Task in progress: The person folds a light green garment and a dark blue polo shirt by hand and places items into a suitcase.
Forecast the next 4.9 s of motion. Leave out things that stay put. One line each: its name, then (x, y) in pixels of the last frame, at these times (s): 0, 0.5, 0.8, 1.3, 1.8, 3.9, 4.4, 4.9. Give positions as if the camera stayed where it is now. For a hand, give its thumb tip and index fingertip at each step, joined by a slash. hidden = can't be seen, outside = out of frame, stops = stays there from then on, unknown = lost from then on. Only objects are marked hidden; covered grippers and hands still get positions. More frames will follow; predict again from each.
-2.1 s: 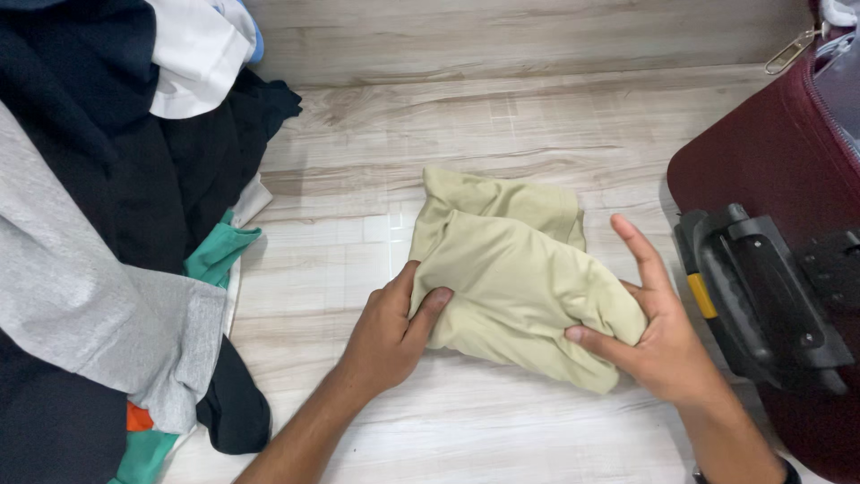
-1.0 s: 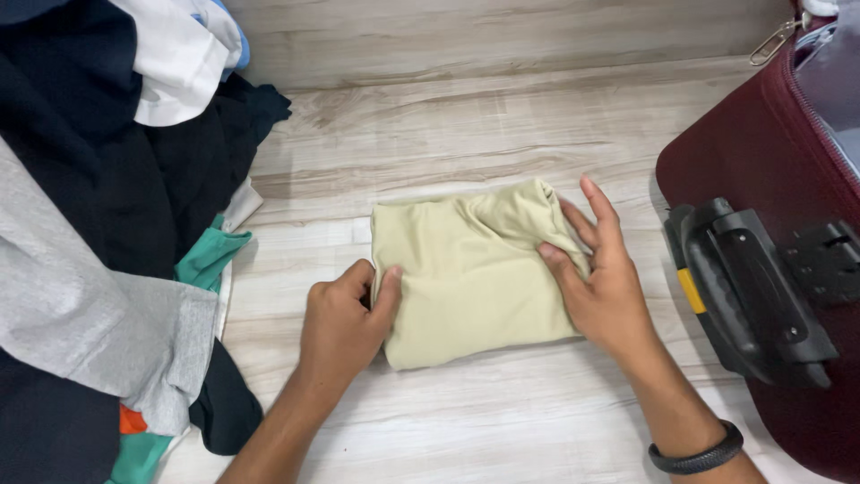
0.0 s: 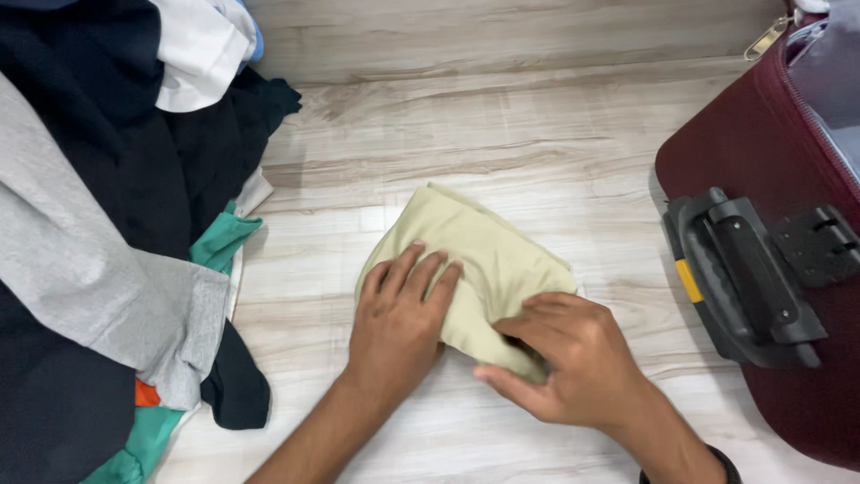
light green garment: (477, 269) (485, 375) (503, 371) (793, 295) outside hidden hidden hidden
left hand: (432, 319)/(453, 266) (473, 401)/(487, 383) (415, 347)/(461, 254) (700, 218)/(584, 153) outside outside unknown
right hand: (489, 371)/(506, 331) (501, 390)/(482, 303) (541, 367)/(537, 295) (797, 386)/outside outside unknown

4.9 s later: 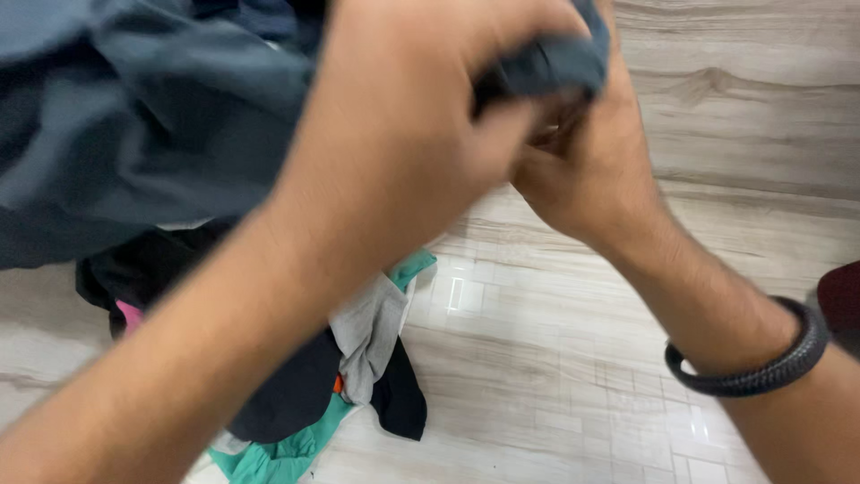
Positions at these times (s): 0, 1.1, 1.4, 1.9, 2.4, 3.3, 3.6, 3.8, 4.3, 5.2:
dark blue polo shirt: (168, 128) (634, 262) (603, 275) (597, 321) (602, 314) (573, 351) (550, 348) (549, 341) (550, 331) (546, 334)
left hand: (554, 124)/(569, 50) (478, 293)/(508, 246) (463, 349)/(494, 307) (437, 398)/(441, 376) (527, 406)/(529, 378) (488, 364)/(448, 299) (677, 348)/(669, 309) (718, 299)/(721, 286) (705, 293)/(695, 296) (704, 297)/(697, 299)
right hand: (470, 140)/(511, 38) (736, 381)/(784, 338) (736, 338)/(767, 297) (852, 483)/(835, 478) (692, 333)/(709, 312) (703, 381)/(722, 338) (721, 309)/(721, 276) (721, 304)/(724, 288) (716, 299)/(729, 293) (712, 301)/(724, 291)

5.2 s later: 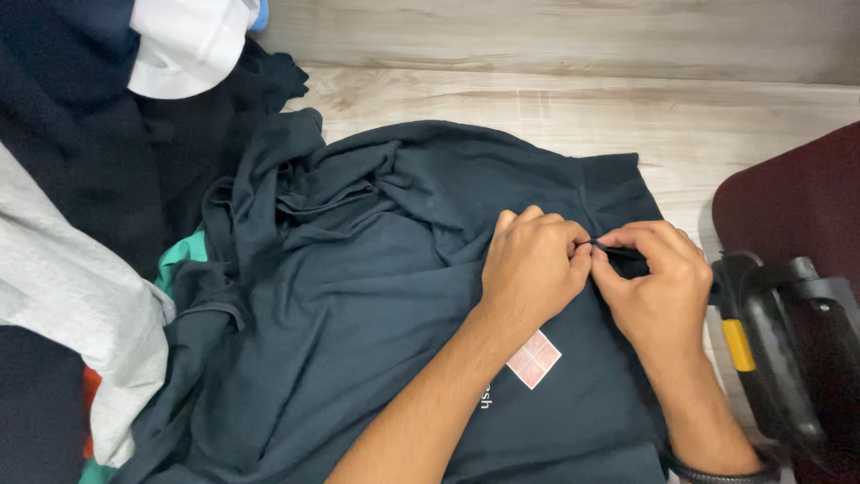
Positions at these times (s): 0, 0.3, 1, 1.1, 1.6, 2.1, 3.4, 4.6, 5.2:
dark blue polo shirt: (410, 309) (407, 311) (390, 317) (379, 320) (388, 325) (370, 319) (390, 319) (389, 308) (391, 308)
left hand: (589, 247)/(582, 249) (587, 246)/(581, 249) (526, 292)/(507, 227) (490, 313)/(466, 227) (398, 303)/(410, 283) (514, 365)/(517, 350) (528, 300)/(540, 290) (530, 314)/(527, 300) (527, 312)/(515, 299)
right hand: (599, 249)/(612, 238) (598, 254)/(606, 243) (561, 287)/(563, 274) (542, 308)/(544, 297) (528, 341)/(528, 337) (544, 329)/(538, 325) (547, 319)/(556, 303) (568, 288)/(562, 271) (548, 319)/(540, 299)

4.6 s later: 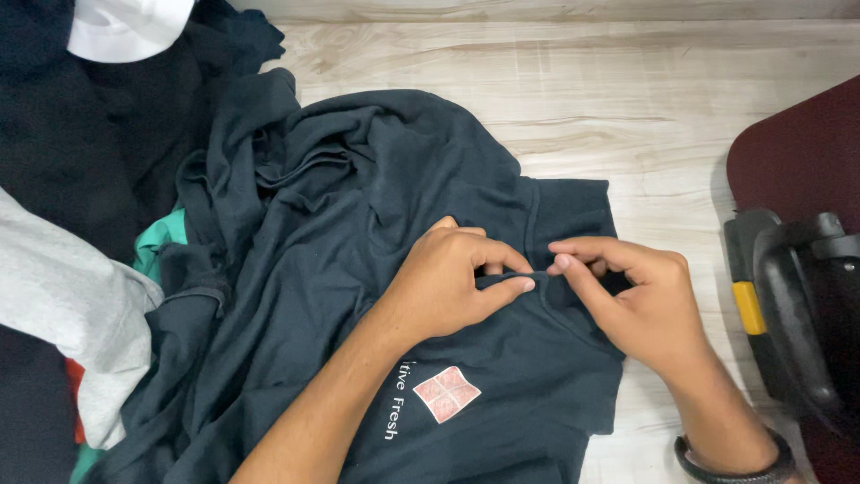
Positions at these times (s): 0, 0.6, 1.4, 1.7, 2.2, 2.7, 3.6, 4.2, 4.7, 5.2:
dark blue polo shirt: (376, 289) (379, 289) (384, 311) (380, 314) (373, 320) (364, 323) (360, 319) (364, 316) (360, 311) (353, 311)
left hand: (525, 291)/(522, 276) (521, 289)/(509, 276) (520, 294)/(530, 282) (477, 349)/(477, 344) (479, 345)/(512, 336) (484, 326)/(485, 313) (505, 339)/(507, 320) (501, 328)/(493, 315) (497, 322)/(476, 322) (491, 320)/(493, 307)
right hand: (565, 263)/(558, 244) (544, 295)/(535, 275) (539, 347)/(532, 321) (531, 337)/(526, 322) (532, 303)/(529, 279) (519, 319)/(523, 306) (531, 304)/(533, 289) (527, 326)/(525, 310) (523, 323)/(519, 309) (525, 311)/(520, 298)

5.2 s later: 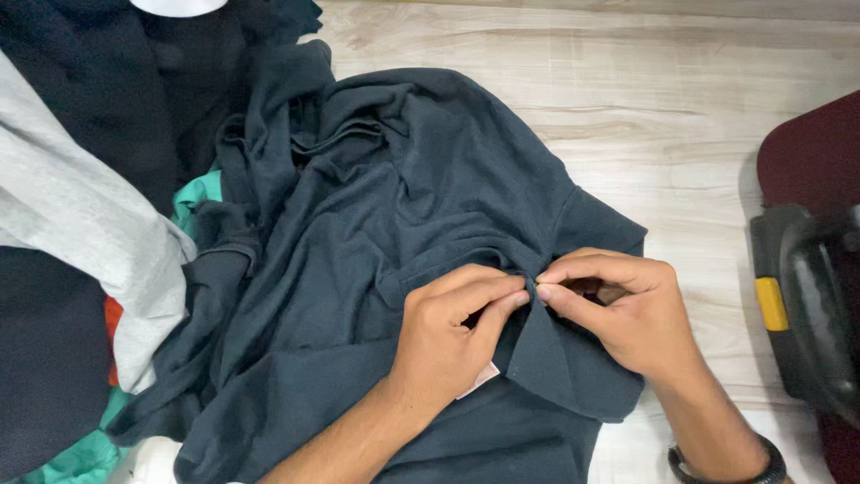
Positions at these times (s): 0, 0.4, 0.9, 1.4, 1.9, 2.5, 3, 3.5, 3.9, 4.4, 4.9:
dark blue polo shirt: (379, 280) (376, 275) (389, 270) (398, 266) (397, 263) (397, 264) (393, 263) stops
left hand: (517, 295)/(520, 282) (532, 298)/(523, 287) (560, 335)/(509, 288) (517, 299)/(526, 280) (517, 290)/(511, 284) (516, 295)/(519, 284) (521, 301)/(526, 274) (513, 299)/(517, 285) (516, 300)/(516, 284) (518, 290)/(523, 277) (515, 291)/(523, 282)
right hand: (548, 292)/(544, 279) (539, 290)/(524, 266) (523, 311)/(522, 280) (538, 301)/(555, 285) (539, 308)/(560, 290) (541, 299)/(569, 289) (539, 303)/(572, 289) (546, 302)/(581, 287) (539, 306)/(574, 292) (543, 298)/(560, 281) (541, 298)/(542, 276)

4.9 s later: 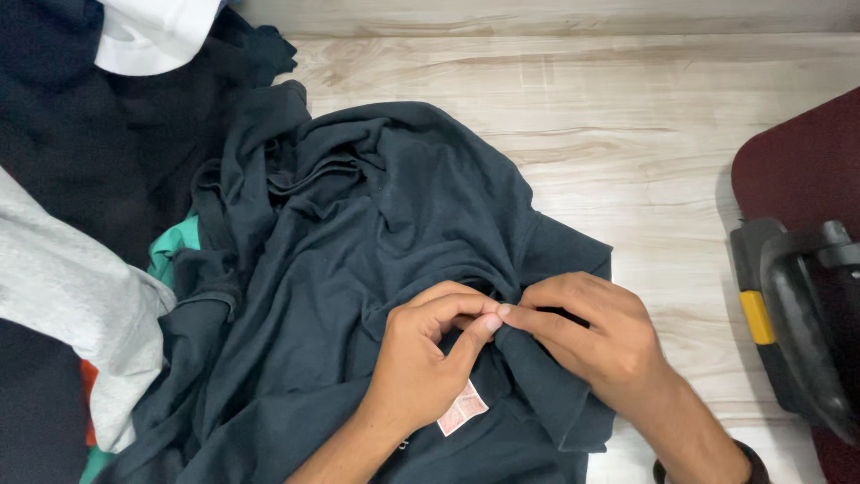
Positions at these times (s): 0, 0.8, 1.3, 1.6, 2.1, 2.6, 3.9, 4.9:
dark blue polo shirt: (370, 298) (369, 297) (372, 298) (370, 297) (370, 295) (378, 299) (377, 339) (378, 330)
left hand: (495, 319)/(502, 310) (490, 312)/(496, 313) (498, 314)/(498, 313) (499, 317)/(496, 308) (495, 322)/(484, 307) (488, 310)/(468, 266) (489, 327)/(489, 311) (497, 326)/(496, 316)
right hand: (519, 326)/(517, 305) (529, 334)/(517, 312) (518, 325)/(513, 295) (524, 325)/(517, 299) (523, 326)/(520, 297) (574, 281)/(574, 268) (510, 322)/(520, 315) (522, 292)/(517, 281)

